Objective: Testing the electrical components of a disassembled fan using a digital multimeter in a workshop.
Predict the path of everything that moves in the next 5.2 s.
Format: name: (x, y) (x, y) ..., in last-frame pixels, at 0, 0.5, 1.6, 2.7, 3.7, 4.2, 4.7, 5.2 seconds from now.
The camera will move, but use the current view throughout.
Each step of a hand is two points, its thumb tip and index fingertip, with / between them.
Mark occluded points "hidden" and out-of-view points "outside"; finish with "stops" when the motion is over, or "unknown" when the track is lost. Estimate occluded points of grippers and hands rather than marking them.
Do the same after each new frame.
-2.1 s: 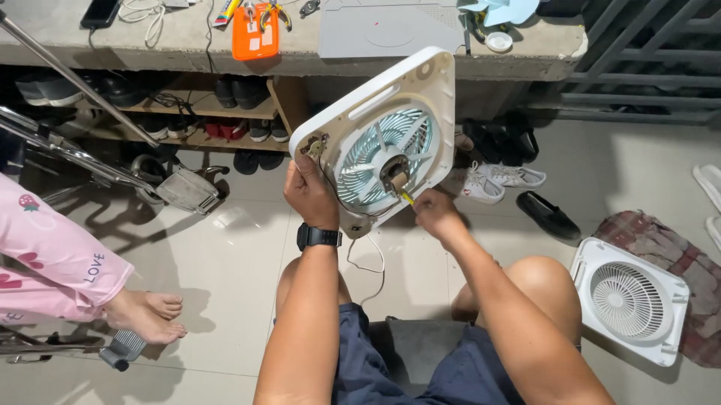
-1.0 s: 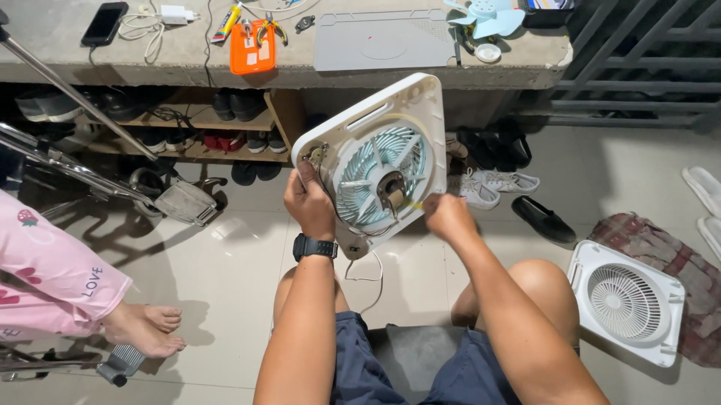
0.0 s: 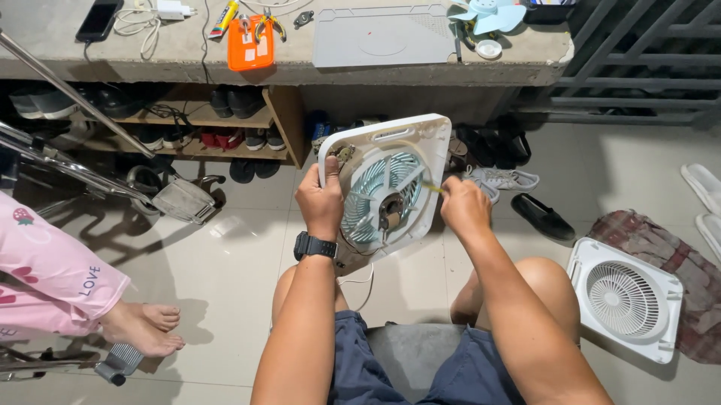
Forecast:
white box fan housing with motor: (383, 190) (386, 193) (399, 185) (399, 186) (389, 174) (383, 152) (404, 162) (372, 155)
yellow toothbrush: (439, 191) (444, 176) (411, 186) (439, 175) (396, 206) (385, 210) stops
left hand: (331, 155)/(338, 175) (339, 153)/(343, 176) (350, 158)/(355, 175) (353, 158)/(354, 175) (332, 159)/(340, 174) (299, 161)/(315, 157) (327, 157)/(342, 157) (288, 166)/(304, 163)
right hand: (445, 194)/(444, 189) (451, 179)/(451, 175) (424, 193)/(415, 192) (449, 185)/(446, 175) (398, 214)/(393, 208) (392, 219)/(398, 227) (386, 214)/(382, 211) (396, 213)/(394, 213)

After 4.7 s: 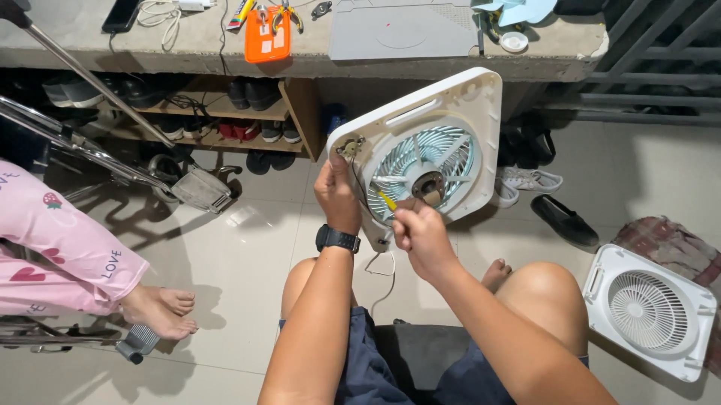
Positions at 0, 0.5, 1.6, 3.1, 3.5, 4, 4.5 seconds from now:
white box fan housing with motor: (418, 160) (386, 151) (403, 182) (365, 163) (375, 160) (383, 161) (377, 154)
yellow toothbrush: (391, 205) (396, 203) (401, 200) (416, 229) (426, 219) (426, 215) (453, 174)
left hand: (339, 152)/(354, 153) (300, 160)/(317, 157) (350, 156)/(355, 170) (302, 144)/(315, 164) (296, 151)/(314, 168) (290, 142)/(303, 150) (274, 147)/(293, 152)
right hand: (397, 212)/(394, 209) (408, 212)/(406, 211) (414, 215)/(407, 206) (429, 234)/(428, 233) (441, 220)/(440, 218) (446, 219)/(436, 213) (473, 191)/(465, 183)

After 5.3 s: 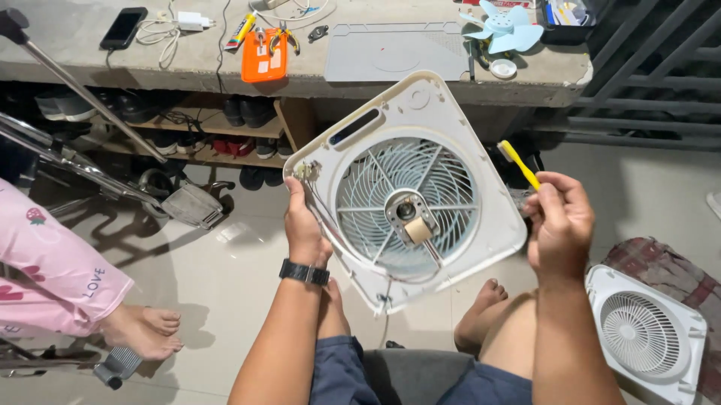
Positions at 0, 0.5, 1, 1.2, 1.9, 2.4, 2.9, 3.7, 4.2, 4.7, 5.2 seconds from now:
white box fan housing with motor: (406, 194) (422, 197) (429, 195) (430, 190) (422, 172) (402, 156) (389, 149) (376, 162) (384, 167) (383, 167) (388, 173)
yellow toothbrush: (524, 169) (535, 176) (570, 199) (543, 191) (568, 167) (463, 206) (450, 207) (434, 211) (421, 214) (415, 218) (411, 217)
left hand: (286, 178)/(318, 176) (302, 165)/(339, 159) (299, 172)/(330, 165) (321, 164)/(350, 166) (331, 172)/(350, 180) (305, 173)/(336, 172) (297, 163)/(328, 169) (293, 174)/(308, 177) (314, 174)/(323, 173) (319, 173)/(330, 179) (330, 173)/(340, 188)
right hand: (546, 185)/(540, 177) (553, 192)/(550, 182) (575, 200)/(574, 189) (551, 194)/(548, 185) (569, 190)/(576, 178) (478, 217)/(469, 210) (463, 218)/(453, 209) (449, 217)/(440, 211) (434, 221)/(429, 216) (424, 227)/(420, 225) (422, 228)/(421, 232)

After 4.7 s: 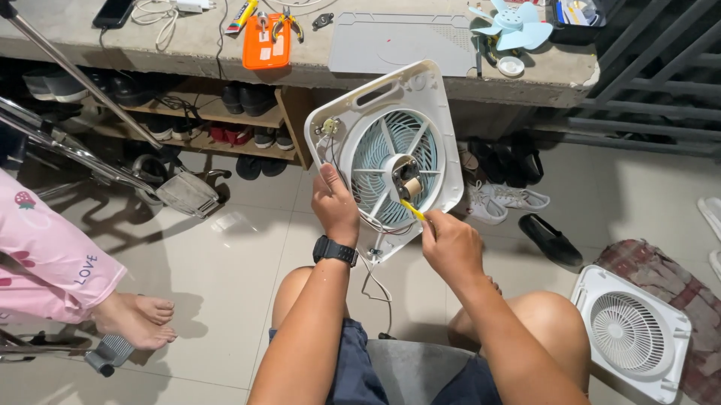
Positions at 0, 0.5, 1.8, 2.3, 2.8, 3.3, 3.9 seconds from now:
yellow toothbrush: (418, 215) (414, 214) (412, 206) (415, 210) (446, 189) (448, 192) (445, 186)
left hand: (323, 167)/(333, 172) (334, 166)/(343, 182) (324, 162)/(337, 178) (313, 160)/(327, 171) (294, 156)/(313, 165) (293, 158)/(311, 161) (314, 158)/(343, 165)
right hand: (427, 224)/(423, 221) (424, 225)/(424, 229) (423, 216)/(414, 219) (425, 218)/(416, 222) (462, 204)/(448, 200) (461, 207)/(450, 204) (454, 199)/(444, 199)

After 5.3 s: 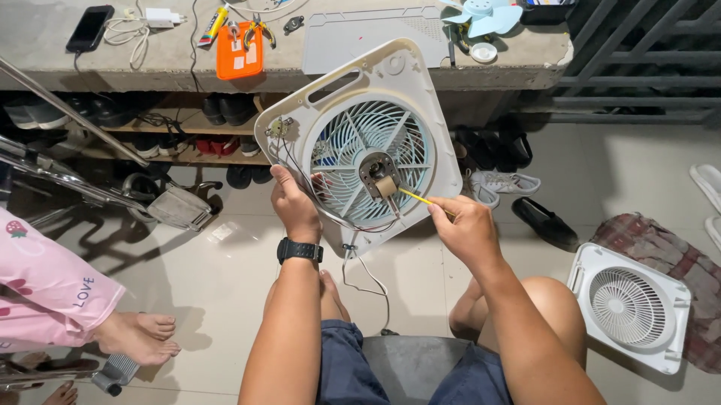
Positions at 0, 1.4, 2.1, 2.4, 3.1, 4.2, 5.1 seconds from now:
white box fan housing with motor: (363, 152) (358, 159) (363, 158) (359, 151) (376, 160) (366, 161) (357, 162)
yellow toothbrush: (422, 200) (429, 201) (409, 199) (407, 206) (413, 204) (418, 204) (429, 212)
left hand: (274, 163)/(314, 173) (275, 168)/(301, 176) (281, 166)/(301, 174) (265, 168)/(301, 174) (292, 168)/(320, 176) (281, 171)/(306, 185) (287, 170)/(306, 184)
right hand: (434, 207)/(428, 201) (439, 204)/(431, 199) (419, 212)/(412, 207) (417, 214)/(410, 210) (421, 210)/(417, 208) (430, 209)/(424, 205) (443, 219)/(431, 217)

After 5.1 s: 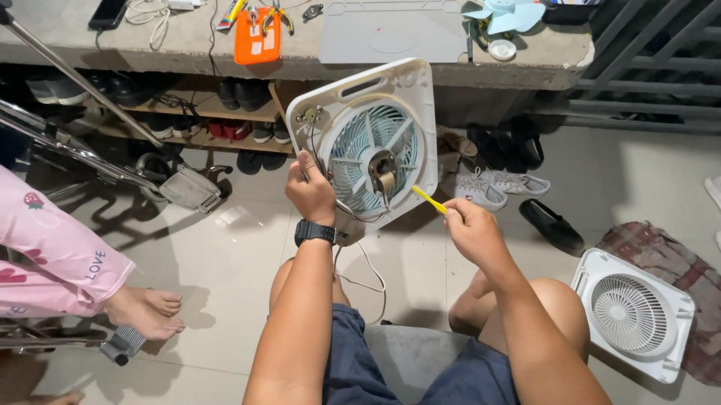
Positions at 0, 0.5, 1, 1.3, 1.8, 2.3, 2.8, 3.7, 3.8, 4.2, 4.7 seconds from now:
white box fan housing with motor: (367, 151) (375, 153) (380, 159) (365, 149) (371, 142) (397, 139) (412, 146) (371, 159) (370, 157) (366, 143) (377, 135)
yellow toothbrush: (436, 205) (405, 208) (407, 213) (433, 215) (491, 182) (538, 194) (582, 192) (467, 178) (463, 177) (396, 241) (407, 219)
left hand: (298, 155)/(315, 170) (311, 155)/(322, 168) (317, 153)/(328, 173) (301, 152)/(313, 167) (277, 153)/(306, 161) (276, 159)/(304, 139) (269, 181)/(318, 142) (298, 168)/(301, 167) (295, 167)/(300, 167) (304, 162)/(312, 165) (305, 165)/(323, 175)
right hand: (449, 213)/(438, 210) (418, 216)/(409, 206) (416, 219)/(414, 216) (446, 218)/(439, 214) (469, 183)/(474, 186) (518, 192)/(512, 220) (548, 192)/(544, 180) (465, 199)/(472, 174) (468, 197)/(468, 176) (413, 246)/(402, 242) (416, 228)/(406, 222)

